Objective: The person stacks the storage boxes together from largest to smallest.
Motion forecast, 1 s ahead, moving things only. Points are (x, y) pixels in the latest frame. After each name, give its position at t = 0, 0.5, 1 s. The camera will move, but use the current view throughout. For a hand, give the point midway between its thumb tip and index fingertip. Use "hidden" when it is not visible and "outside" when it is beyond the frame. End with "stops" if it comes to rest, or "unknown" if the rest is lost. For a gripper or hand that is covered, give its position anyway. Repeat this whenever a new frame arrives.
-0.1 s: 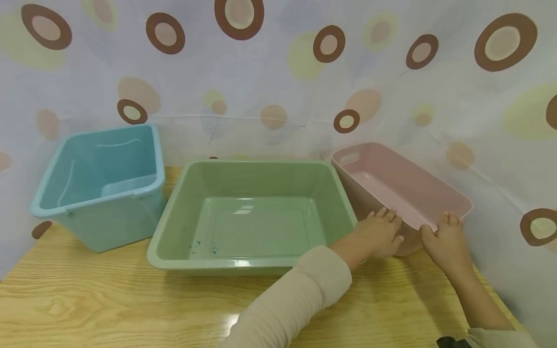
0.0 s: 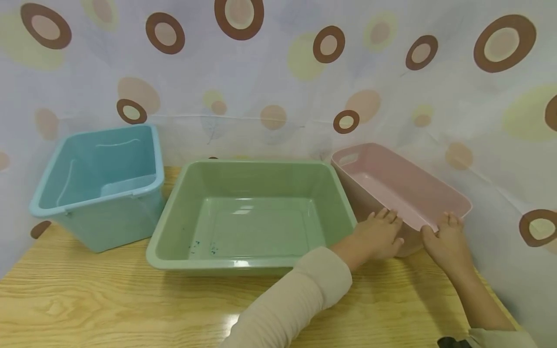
right hand: (434, 218) (440, 219) (445, 228)

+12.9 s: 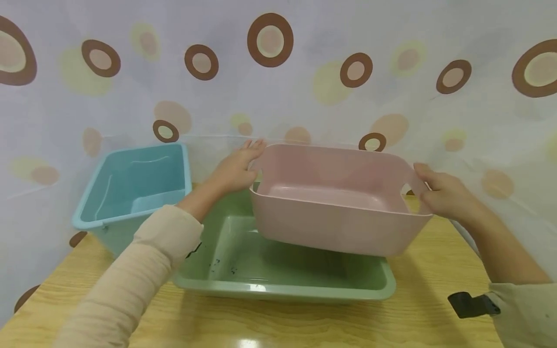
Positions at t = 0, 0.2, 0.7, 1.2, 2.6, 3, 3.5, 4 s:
pink storage box: (338, 199) (329, 200) (312, 206) (300, 213) (284, 232) (281, 234) stops
left hand: (267, 156) (260, 159) (248, 167) (238, 177) (224, 202) (222, 205) (223, 208) (223, 210)
right hand: (412, 172) (403, 173) (387, 176) (374, 188) (356, 211) (353, 215) (352, 217) (350, 219)

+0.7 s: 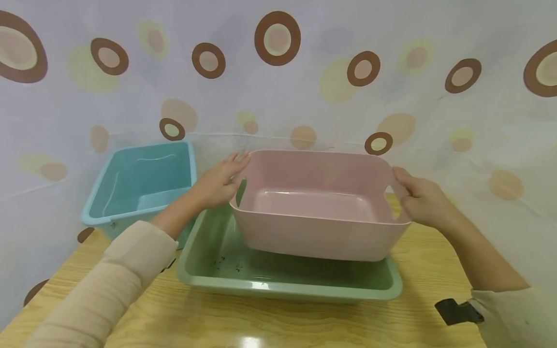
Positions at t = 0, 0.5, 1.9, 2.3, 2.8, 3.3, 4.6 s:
pink storage box: (319, 205) (307, 212) (290, 231) (287, 233) stops
left hand: (254, 166) (244, 175) (230, 200) (228, 204) (228, 206) (229, 208) (188, 206)
right hand: (394, 176) (381, 187) (362, 211) (359, 214) (358, 217) (356, 219) (340, 214)

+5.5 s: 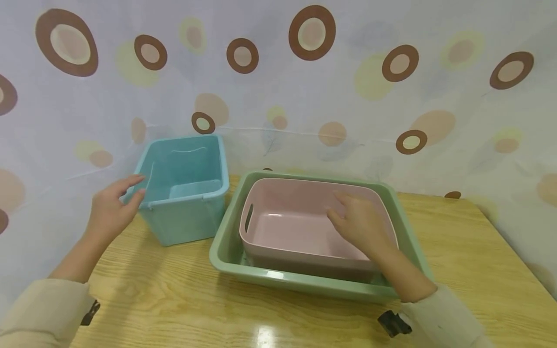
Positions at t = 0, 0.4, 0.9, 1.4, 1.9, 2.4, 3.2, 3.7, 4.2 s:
left hand: (156, 184) (145, 184) (142, 184) (142, 186) (142, 187) (140, 187) (140, 189) (140, 195) (146, 200)
right hand: (335, 199) (313, 194) (293, 185) (274, 174) (249, 181) (232, 183) (228, 191) (231, 188) (233, 184)

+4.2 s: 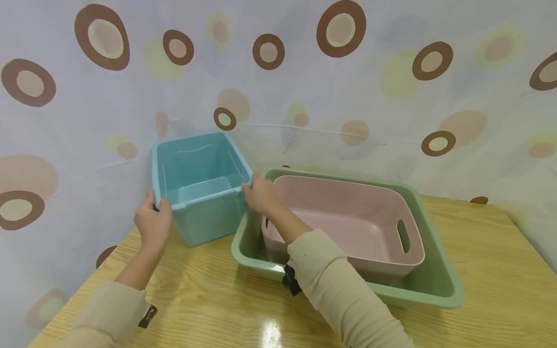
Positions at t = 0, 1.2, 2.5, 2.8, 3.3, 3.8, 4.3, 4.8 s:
left hand: (171, 193) (177, 197) (161, 170) (166, 175) (161, 180) (165, 182) (170, 189) (158, 187)
right hand: (255, 180) (260, 176) (241, 185) (238, 184) (238, 183) (245, 181) (252, 180) unknown

